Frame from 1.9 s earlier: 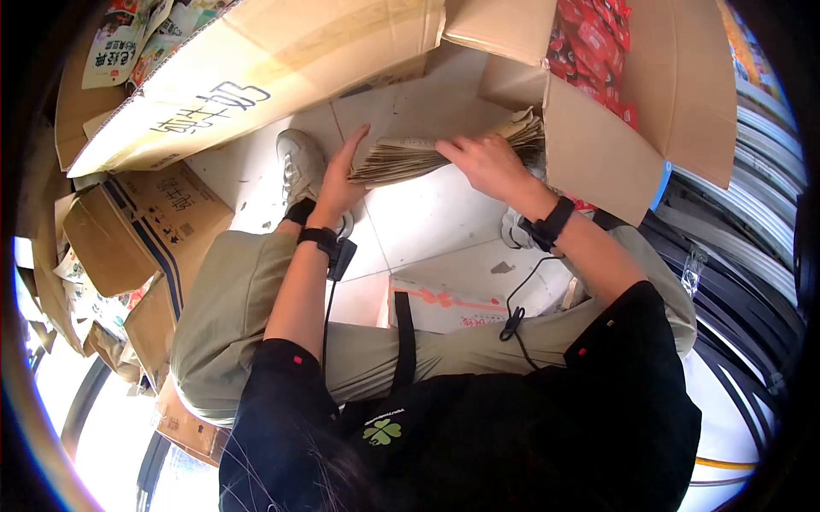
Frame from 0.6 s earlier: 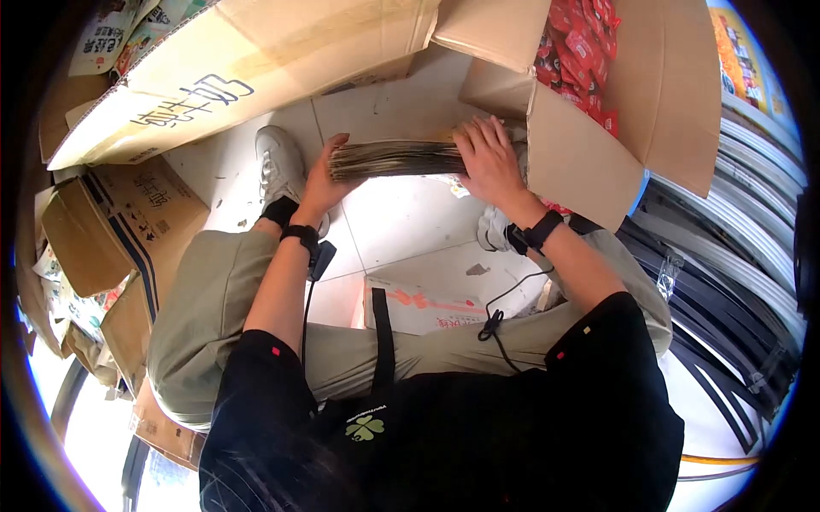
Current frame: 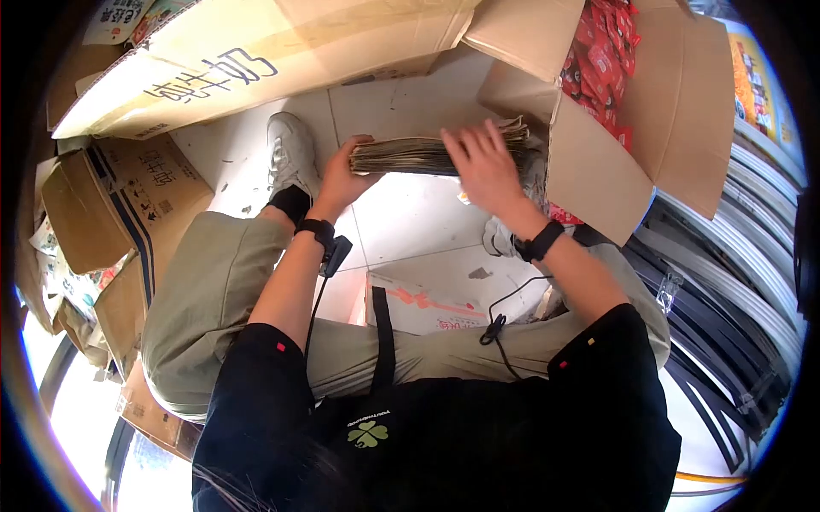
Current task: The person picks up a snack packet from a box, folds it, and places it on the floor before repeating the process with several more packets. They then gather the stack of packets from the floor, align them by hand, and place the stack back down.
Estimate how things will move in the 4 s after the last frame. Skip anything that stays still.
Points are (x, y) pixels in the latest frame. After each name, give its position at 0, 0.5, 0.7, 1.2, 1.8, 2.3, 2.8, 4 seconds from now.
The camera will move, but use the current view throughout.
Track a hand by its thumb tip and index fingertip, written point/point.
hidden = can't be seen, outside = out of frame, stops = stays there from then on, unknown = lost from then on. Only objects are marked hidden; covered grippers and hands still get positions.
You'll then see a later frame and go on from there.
left hand: (385, 168)/(375, 140) (384, 170)/(381, 125) (397, 166)/(401, 126) (400, 167)/(406, 122) (382, 186)/(403, 164) (392, 192)/(403, 162) stops
right hand: (470, 160)/(452, 127) (432, 159)/(418, 131) (433, 160)/(420, 129) (433, 160)/(421, 134) stops

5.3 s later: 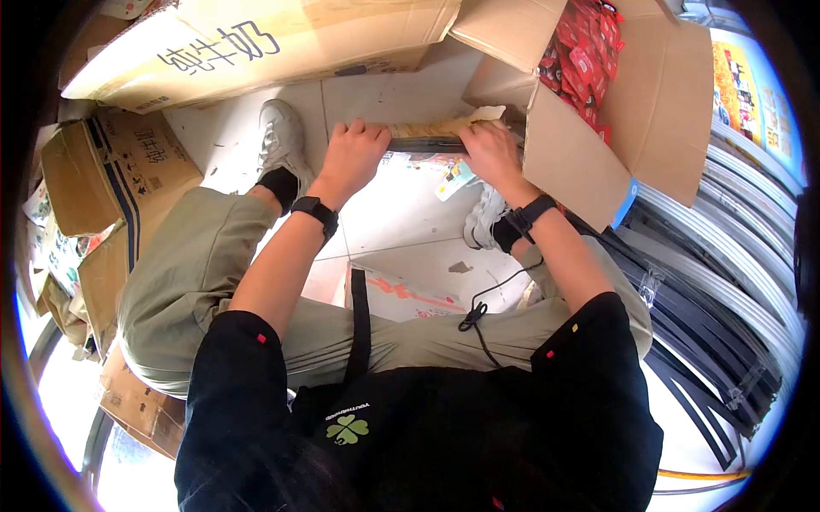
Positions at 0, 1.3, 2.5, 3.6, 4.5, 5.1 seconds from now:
stack of printed snack packets: (425, 137) (419, 138) (416, 170) (433, 216) (430, 243) (431, 220)
left hand: (375, 143)/(381, 134) (390, 144)/(396, 133) (379, 151)/(389, 156) (380, 185)/(394, 202) (391, 190)/(399, 187) (389, 171)/(399, 173)
right hand: (463, 148)/(466, 133) (410, 166)/(413, 111) (457, 171)/(455, 153) (491, 225)/(476, 212) (461, 209)/(446, 205) (456, 207)/(446, 195)

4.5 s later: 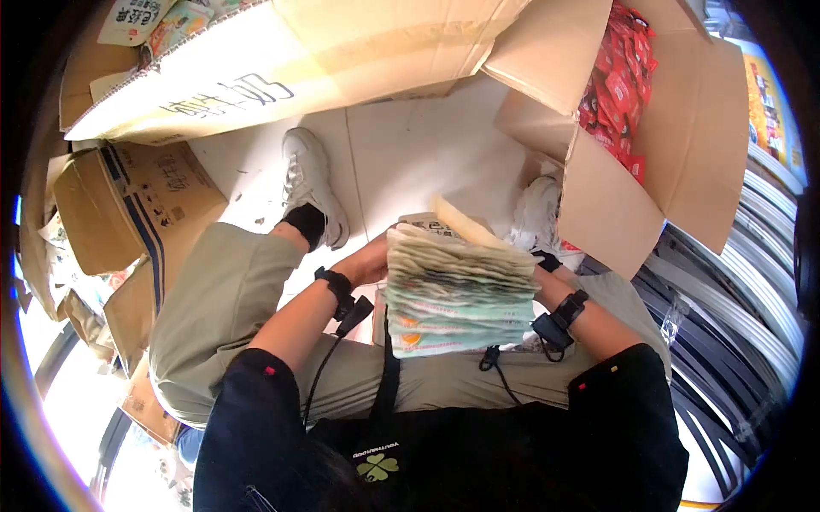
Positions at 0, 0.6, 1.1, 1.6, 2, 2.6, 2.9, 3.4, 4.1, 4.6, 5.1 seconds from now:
stack of printed snack packets: (459, 282) (461, 258) (457, 265) (448, 231) (434, 217) (466, 204) (465, 208) (465, 203) (472, 204) (459, 208) (440, 215)
left hand: (420, 233)/(429, 226) (418, 210)/(429, 209) (412, 205)/(430, 206) (415, 208)/(399, 163) (400, 203)/(410, 180) (409, 200)/(402, 143) (396, 208)/(399, 192) (408, 208)/(395, 183) (424, 210)/(434, 202) (437, 222)/(447, 197) (449, 221)/(452, 215)
right hand: (491, 244)/(476, 238) (486, 244)/(476, 230) (475, 244)/(471, 224) (484, 213)/(496, 163) (478, 225)/(473, 196) (479, 220)/(441, 218) (443, 224)/(417, 224) (469, 207)/(462, 192) (508, 212)/(507, 194) (508, 208)/(504, 203) (507, 271)/(502, 255)

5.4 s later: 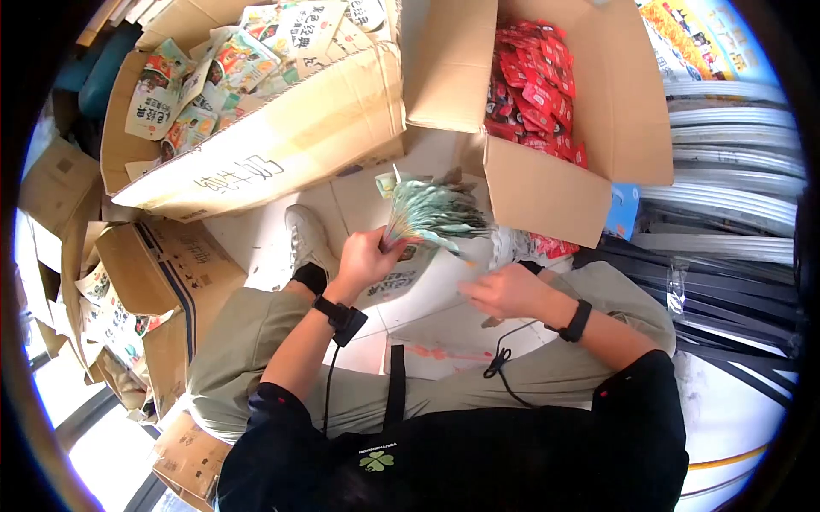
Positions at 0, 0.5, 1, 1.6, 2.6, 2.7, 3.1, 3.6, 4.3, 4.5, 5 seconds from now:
stack of printed snack packets: (416, 230) (414, 234) (402, 259) (422, 267) (435, 300) (431, 295) (444, 269) (449, 257) (412, 253) stops
left hand: (404, 243)/(394, 240) (407, 259)/(401, 251) (391, 284)/(404, 260) (395, 277)/(411, 250) (414, 284)/(417, 273) (407, 283)/(404, 266) (366, 244)/(379, 239) (344, 234)/(388, 250) (370, 263)/(362, 257) (371, 263)/(359, 259) (368, 255)/(360, 256)
right hand: (481, 296)/(463, 282) (466, 235)/(486, 236) (489, 247)/(461, 160) (487, 255)/(469, 231) (460, 282)/(448, 261) (460, 277)/(452, 261) (489, 248)/(484, 230) (497, 233)/(493, 224) (448, 229)/(446, 221) (457, 233)/(463, 220) (450, 232)/(466, 215)

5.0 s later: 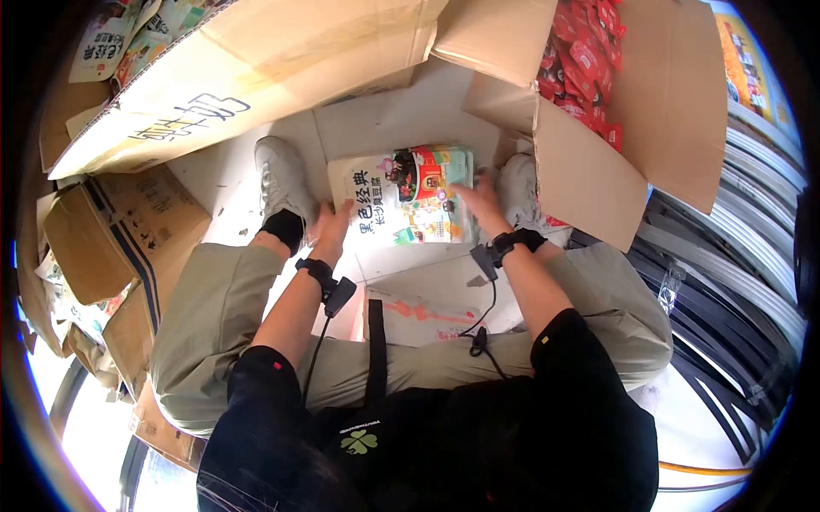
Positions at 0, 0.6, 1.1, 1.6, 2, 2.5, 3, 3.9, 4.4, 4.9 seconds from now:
stack of printed snack packets: (402, 196) (403, 194) (406, 196) (405, 200) (405, 200) (406, 202) (407, 200) (423, 188) (409, 162) (408, 158)
left hand: (351, 199)/(341, 197) (351, 191)/(348, 190) (359, 198)/(341, 187) (358, 204)/(368, 158) (362, 207)/(351, 162) (365, 199)/(336, 206) (361, 200)/(334, 187) (360, 175)/(353, 166) (385, 191)/(370, 175) (377, 196)/(353, 160)
right hand: (450, 183)/(470, 165) (458, 178)/(485, 153) (453, 182)/(467, 145) (411, 245)/(396, 236) (403, 264)/(406, 259) (448, 190)/(483, 161) (449, 182)/(465, 174) (463, 189)/(467, 182) (422, 199)/(409, 195) (425, 199)/(423, 240)

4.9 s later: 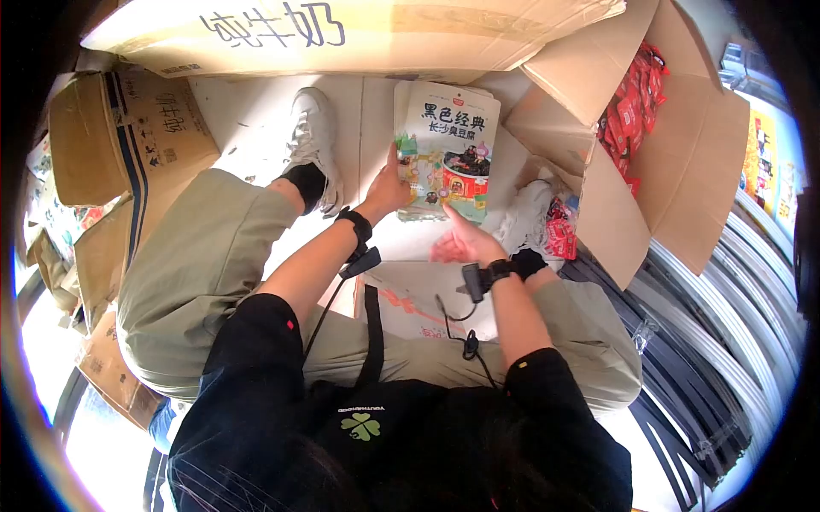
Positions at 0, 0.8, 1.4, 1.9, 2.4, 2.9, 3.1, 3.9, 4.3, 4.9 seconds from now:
small torn wrapper strip: hidden (405, 151) (395, 149) (391, 148) (405, 133) hidden hidden hidden hidden hidden
left hand: (402, 181)/(389, 139) (415, 175)/(389, 142) (404, 165)/(381, 148) (404, 162)/(388, 146) (420, 121)/(406, 109) unknown
right hand: (449, 196)/(434, 236) (464, 151)/(475, 136) (463, 138)/(456, 138) (475, 134)/(466, 136) (415, 116)/(415, 89) unknown

